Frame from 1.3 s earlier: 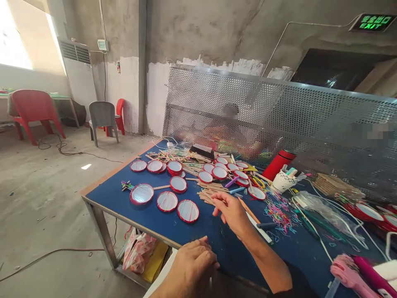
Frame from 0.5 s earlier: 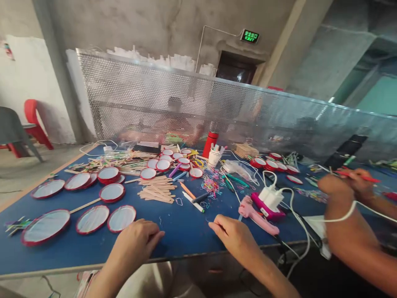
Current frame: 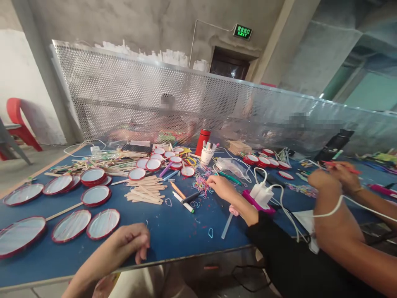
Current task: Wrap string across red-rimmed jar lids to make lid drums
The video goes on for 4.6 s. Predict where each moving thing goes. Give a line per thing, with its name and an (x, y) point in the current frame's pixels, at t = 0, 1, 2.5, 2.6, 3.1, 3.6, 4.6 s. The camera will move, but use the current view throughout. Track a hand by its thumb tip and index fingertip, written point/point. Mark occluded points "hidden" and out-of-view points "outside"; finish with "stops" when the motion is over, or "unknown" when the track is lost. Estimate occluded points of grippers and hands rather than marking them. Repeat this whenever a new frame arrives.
light blue rubber band: (168, 202) (168, 202) (168, 202) (168, 202) (166, 208) (161, 218) hidden
left hand: (151, 232)/(144, 252) (146, 229)/(145, 241) (134, 222)/(136, 237) (135, 222)/(137, 237) (140, 223)/(138, 222) (144, 232)/(142, 235) (136, 234)/(135, 254)
right hand: (205, 183)/(207, 184) (203, 185)/(207, 187) (153, 192)/(153, 191) (164, 185)/(165, 187) (169, 205)/(167, 210) (165, 212)/(166, 220) (177, 198)/(182, 195)

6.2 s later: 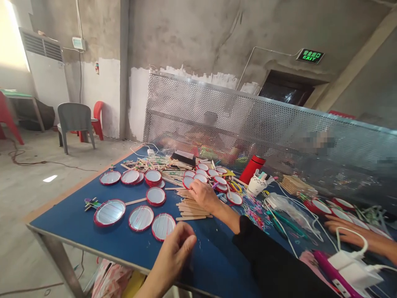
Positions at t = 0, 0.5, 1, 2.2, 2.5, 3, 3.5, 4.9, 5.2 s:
red-rimmed white jar lid: (189, 182) (203, 250) (205, 257) (208, 278) (207, 287) (207, 280) (216, 297) (211, 284) (211, 288)
left hand: (197, 232)/(191, 239) (203, 239)/(201, 242) (204, 241)/(197, 241) (209, 254)/(207, 259) (210, 261)/(208, 241) (209, 258)/(203, 256) (212, 273)/(202, 267) (210, 265)/(207, 258) (207, 270)/(202, 265)
right hand: (189, 191)/(190, 192) (220, 236)/(220, 246) (263, 206)/(263, 202) unknown

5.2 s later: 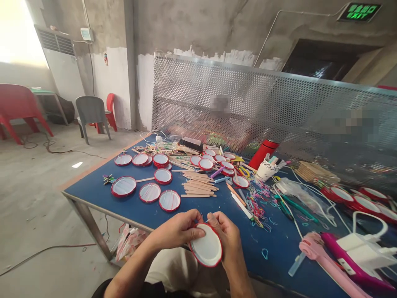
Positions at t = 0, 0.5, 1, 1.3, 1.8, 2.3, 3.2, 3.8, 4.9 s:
red-rimmed white jar lid: (207, 245) (206, 235) (199, 221) (197, 217) (195, 214) (195, 214) (193, 216) stops
blue elastic string: hidden hidden (196, 226) (189, 226) hidden hidden hidden (188, 228) hidden
left hand: (205, 233)/(201, 229) (203, 223)/(198, 222) (193, 208)/(190, 215) (189, 206)/(186, 214) (190, 203)/(187, 211) (188, 204)/(186, 211) (187, 207)/(184, 213) (186, 206)/(185, 213) (188, 204)/(188, 209)
right hand: (208, 212)/(209, 225) (218, 225)/(220, 240) (194, 240)/(188, 250) (189, 242)/(184, 240) (193, 256)/(189, 237) (210, 248)/(206, 238) (184, 226)/(176, 226) (190, 243)/(184, 244) (203, 239)/(202, 230)

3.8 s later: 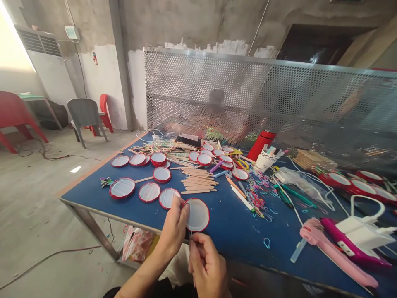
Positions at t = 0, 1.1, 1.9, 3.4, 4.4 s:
red-rimmed white jar lid: (196, 215) (195, 215) (196, 223) (196, 226) (194, 243)
left hand: (187, 203)/(185, 210) (188, 202)/(188, 206) (202, 212)/(199, 215) (203, 213)/(196, 215) (202, 228)/(196, 227)
right hand: (192, 240)/(187, 241) (205, 235)/(203, 226) (263, 187)/(264, 189) (270, 191)/(273, 195) (204, 210)/(203, 217)

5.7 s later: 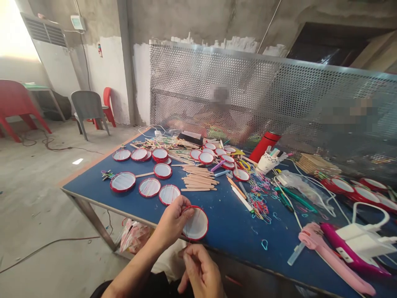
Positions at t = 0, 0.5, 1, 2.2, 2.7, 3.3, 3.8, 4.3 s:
red-rimmed white jar lid: (195, 223) (195, 229) (196, 225) (190, 217) (191, 217) (190, 223) (188, 234) (190, 238)
red elastic string: (189, 231) (192, 230) (195, 230) (190, 219) (192, 218) (191, 225) (186, 237) (188, 242)
left hand: (197, 209)/(190, 211) (196, 216)/(195, 217) (194, 209)/(191, 210) (195, 201)/(190, 200) (196, 202)/(196, 202) (199, 207)/(194, 212) (199, 221)/(198, 214) (200, 225)/(195, 223)
right hand: (187, 252)/(181, 260) (208, 223)/(205, 217) (199, 247)/(197, 251) (228, 254)/(220, 250) (259, 190)/(261, 194) (258, 186)/(263, 198) (196, 216)/(200, 230) (201, 212)/(202, 224)

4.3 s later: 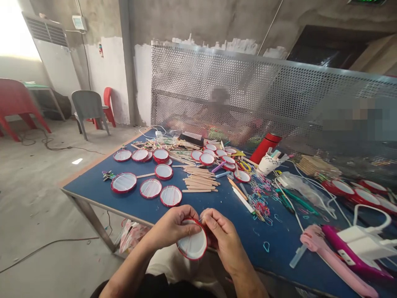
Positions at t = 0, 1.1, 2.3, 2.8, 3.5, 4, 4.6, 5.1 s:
red-rimmed white jar lid: (192, 239) (196, 231) (195, 235) (194, 228) (192, 224) (194, 233) (203, 226) (204, 227)
red elastic string: (190, 243) (196, 234) hidden (196, 231) (193, 225) (195, 236) (205, 227) (206, 228)
pale blue elastic string: (202, 222) hidden (196, 236) hidden hidden hidden hidden hidden
left hand: (202, 227)/(197, 224) (200, 215)/(195, 216) (195, 221)/(197, 220) (193, 213)/(193, 212) (192, 209)/(191, 208) (196, 220)/(195, 209) (196, 218)/(194, 213) (195, 222)/(193, 216)
right hand: (203, 213)/(204, 225) (206, 246)/(199, 255) (199, 245)/(192, 227) (206, 253)/(199, 247) (216, 256)/(212, 256) (202, 226)/(197, 227) (213, 220)/(211, 223) (214, 222)/(212, 225)

